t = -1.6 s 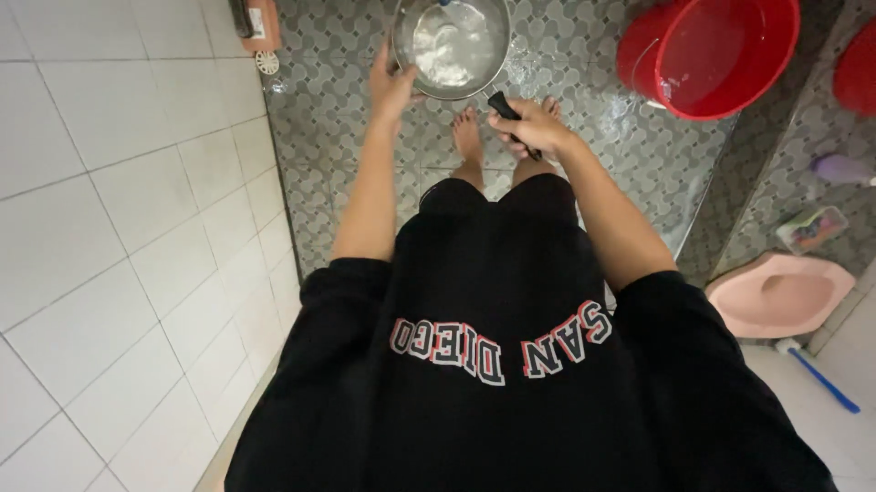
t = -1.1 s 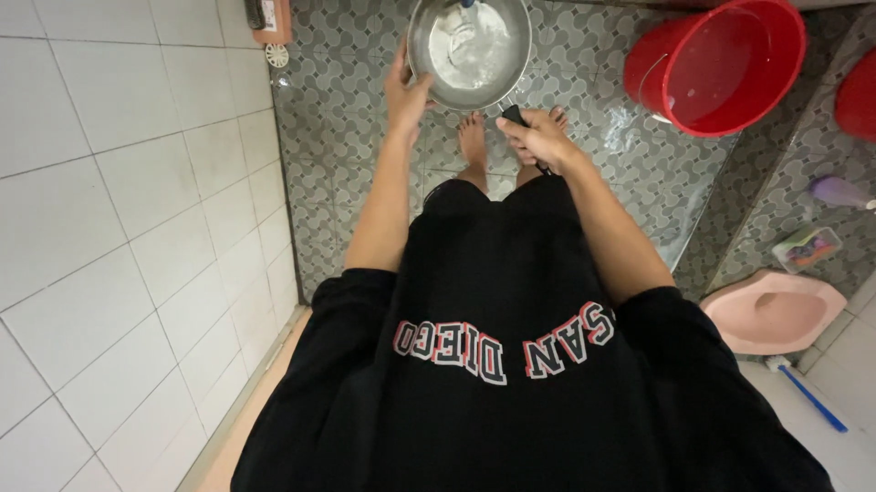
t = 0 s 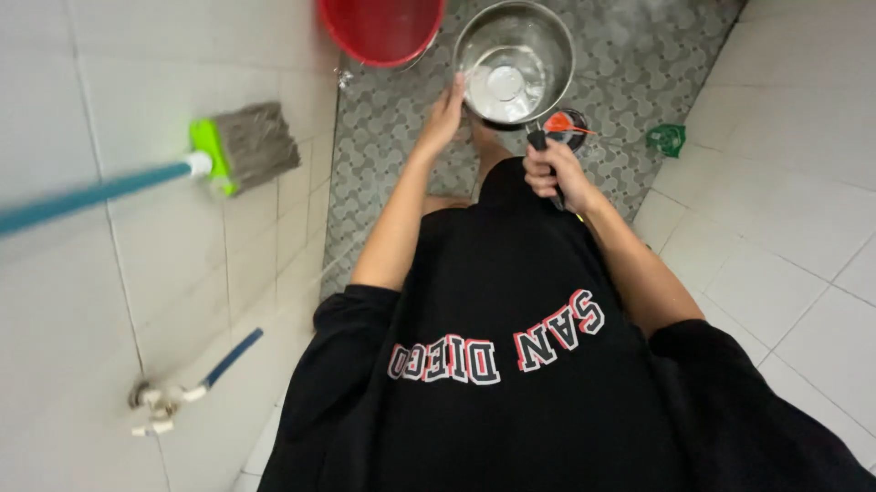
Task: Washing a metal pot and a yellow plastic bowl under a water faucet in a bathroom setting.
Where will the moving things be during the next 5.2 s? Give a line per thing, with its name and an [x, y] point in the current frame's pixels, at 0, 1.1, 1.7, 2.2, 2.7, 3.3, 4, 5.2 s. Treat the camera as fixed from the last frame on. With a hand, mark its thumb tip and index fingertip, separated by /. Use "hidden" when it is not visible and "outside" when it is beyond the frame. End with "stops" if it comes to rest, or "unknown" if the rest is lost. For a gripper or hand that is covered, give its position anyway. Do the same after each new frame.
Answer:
metal pot with black handle: [513, 63] [592, 76] [551, 76] [453, 57] stops
yellow plastic bowl: hidden hidden hidden [555, 268] [555, 268] [555, 268] [578, 243] [578, 61]
left hand: [460, 79]/[464, 77] [469, 171]/[465, 163] [529, 168]/[528, 156] [488, 191]/[492, 200] [475, 253]/[463, 259] [488, 261]/[482, 265] [489, 252]/[485, 254] [550, 71]/[548, 64]
right hand: [534, 154]/[537, 156] [571, 123]/[577, 127] [547, 94]/[535, 102] [504, 158]/[501, 155] [547, 257]/[546, 259] [568, 210]/[581, 199] [553, 209]/[568, 210] [603, 114]/[598, 85]

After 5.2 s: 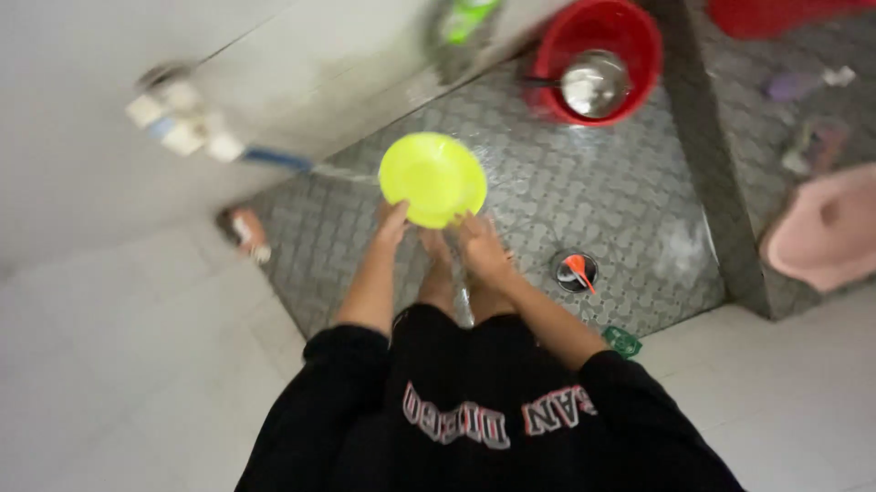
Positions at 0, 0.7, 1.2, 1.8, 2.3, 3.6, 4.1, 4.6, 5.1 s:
yellow plastic bowl: [433, 179] [435, 125] [433, 109] [468, 82] [406, 99] [356, 136] [408, 109] [403, 111] [395, 97]
left hand: [407, 196]/[406, 186] [418, 171]/[420, 164] [398, 128]/[398, 130] [440, 64]/[427, 31] [378, 128]/[369, 115] [336, 181]/[343, 170] [405, 91]/[395, 75] [394, 68]/[368, 56] [421, 111]/[411, 94]
right hand: [459, 244]/[445, 220] [388, 135]/[385, 117] [461, 86]/[464, 63] [494, 91]/[505, 68] [406, 133]/[407, 102] [396, 157]/[384, 137] [440, 113]/[437, 107] [435, 115]/[432, 111] [424, 105]/[423, 94]

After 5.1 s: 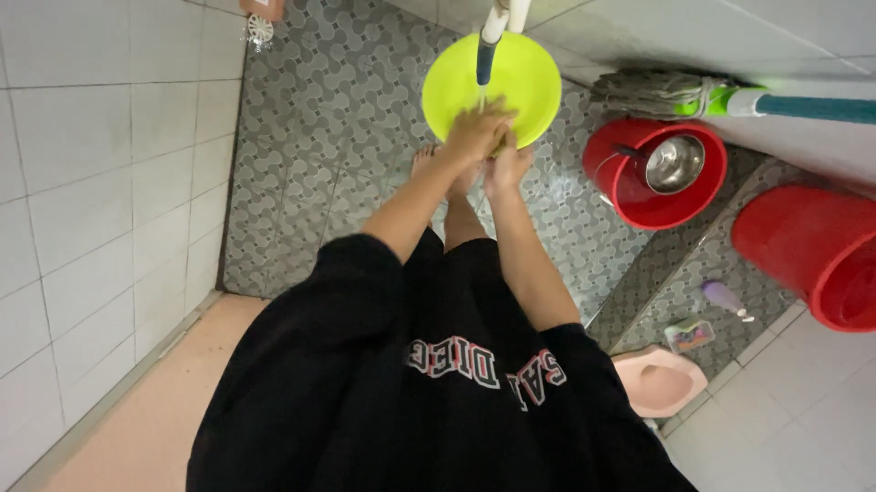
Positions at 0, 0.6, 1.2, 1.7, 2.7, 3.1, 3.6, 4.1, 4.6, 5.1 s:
yellow plastic bowl: [491, 92] [466, 119] [483, 145] [459, 89] [504, 118] [509, 114] [478, 137] [463, 125] [478, 127] [470, 120]
left hand: [505, 130]/[509, 107] [441, 131]/[444, 131] [446, 134]/[453, 134] [427, 124]/[435, 111] [533, 95]/[534, 86] [539, 132]/[541, 105] [530, 85]/[519, 73] [442, 111]/[438, 106] [428, 148]/[445, 144] [427, 138]/[438, 132]
right hand: [512, 128]/[518, 117] [467, 83]/[481, 65] [478, 101]/[491, 90] [500, 161]/[500, 138] [532, 147]/[531, 142] [542, 137]/[538, 127] [516, 156]/[513, 146] [468, 188]/[458, 167] [430, 119]/[439, 108] [454, 157]/[453, 121]

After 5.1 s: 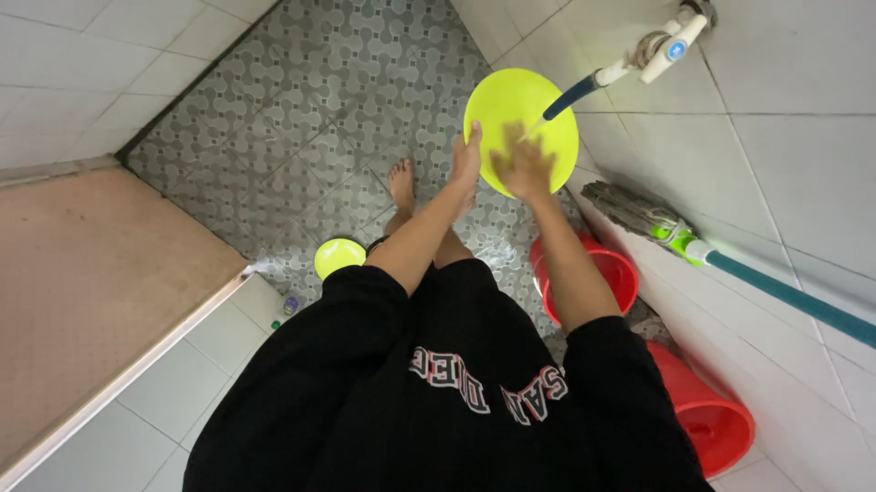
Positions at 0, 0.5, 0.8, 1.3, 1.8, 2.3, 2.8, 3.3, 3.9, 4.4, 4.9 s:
yellow plastic bowl: [520, 133] [537, 122] [534, 123] [537, 149] [541, 150] [522, 155] [508, 124] [529, 133] [545, 162] [497, 153] [496, 126]
left hand: [478, 124]/[484, 127] [488, 113]/[494, 115] [486, 115]/[489, 113] [596, 120]/[582, 111] [509, 131]/[515, 117] [485, 157]/[489, 137] [480, 119]/[482, 116] [511, 119]/[511, 117] [515, 119]/[514, 118] [473, 129]/[478, 132] [475, 129]/[479, 124]
right hand: [490, 154]/[504, 125] [555, 163]/[577, 157] [547, 167]/[548, 161] [548, 195]/[547, 185] [553, 187]/[571, 181] [535, 74]/[542, 73] [490, 149]/[504, 125] [500, 180]/[505, 155] [587, 187]/[572, 175] [518, 121]/[535, 112] [482, 112]/[497, 92]

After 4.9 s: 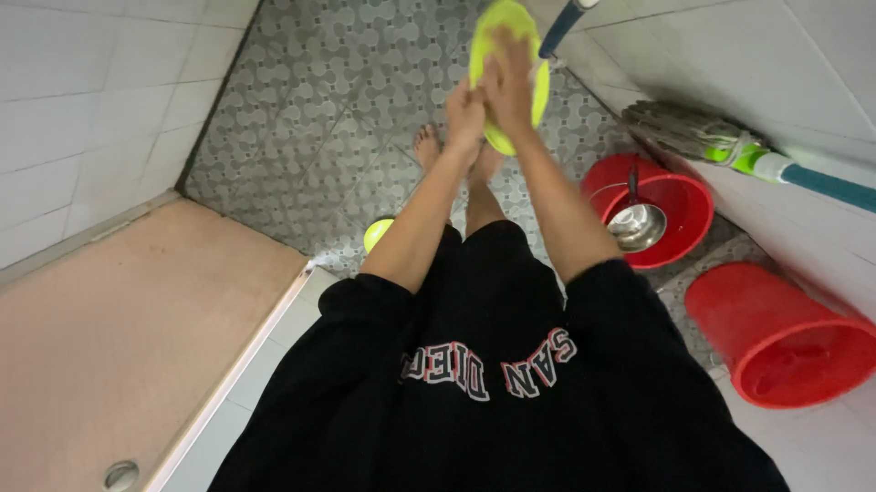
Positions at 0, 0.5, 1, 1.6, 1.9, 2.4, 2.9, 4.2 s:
yellow plastic bowl: [509, 75] [518, 63] [529, 87] [510, 73] [539, 105] [539, 93] [549, 79] [544, 85]
left hand: [486, 84]/[490, 75] [472, 83]/[477, 74] [492, 98]/[494, 85] [467, 78]/[476, 73] [497, 93]/[503, 91] [495, 84]/[503, 81] [495, 67]/[504, 69] [536, 38]/[536, 48]
right hand: [490, 63]/[505, 34] [538, 66]/[574, 54] [492, 83]/[504, 49] [512, 102]/[524, 69] [511, 76]/[515, 54] [545, 49]/[560, 34] [613, 89]/[616, 93] [559, 89]/[545, 88]

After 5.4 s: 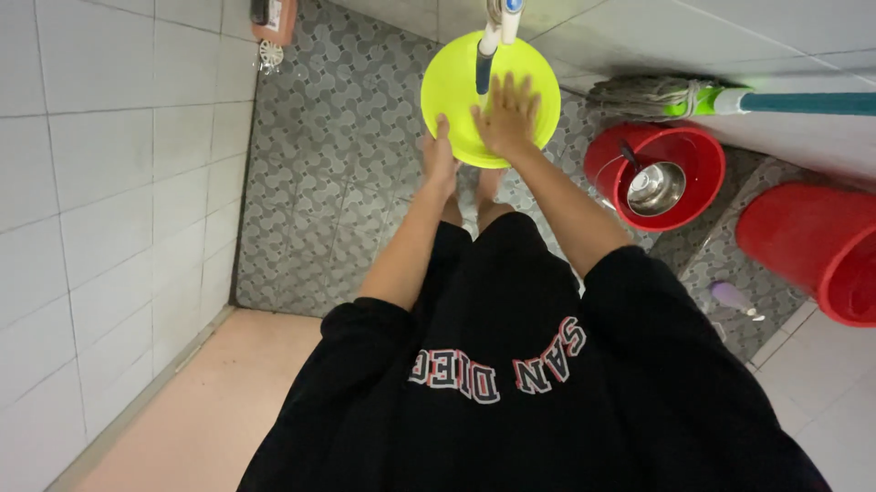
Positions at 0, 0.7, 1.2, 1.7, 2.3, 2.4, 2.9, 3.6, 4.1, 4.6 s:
yellow plastic bowl: [490, 100] [483, 85] [486, 92] [488, 113] [522, 115] [530, 112] [542, 96] [467, 112] [471, 112] [480, 116]
left hand: [440, 115]/[449, 111] [444, 113]/[436, 102] [450, 120]/[443, 106] [455, 123]/[461, 112] [515, 99]/[498, 92] [531, 88]/[513, 78] [501, 82]/[496, 75] [452, 157]/[439, 133] [434, 135]/[445, 132] [428, 131]/[447, 129]
right hand: [463, 123]/[475, 86] [516, 132]/[522, 122] [518, 136]/[513, 133] [522, 133]/[513, 133] [555, 146]/[547, 142] [564, 145]/[553, 143] [573, 133]/[576, 123] [449, 129]/[454, 131] [466, 146]/[470, 113] [468, 140]/[470, 101]

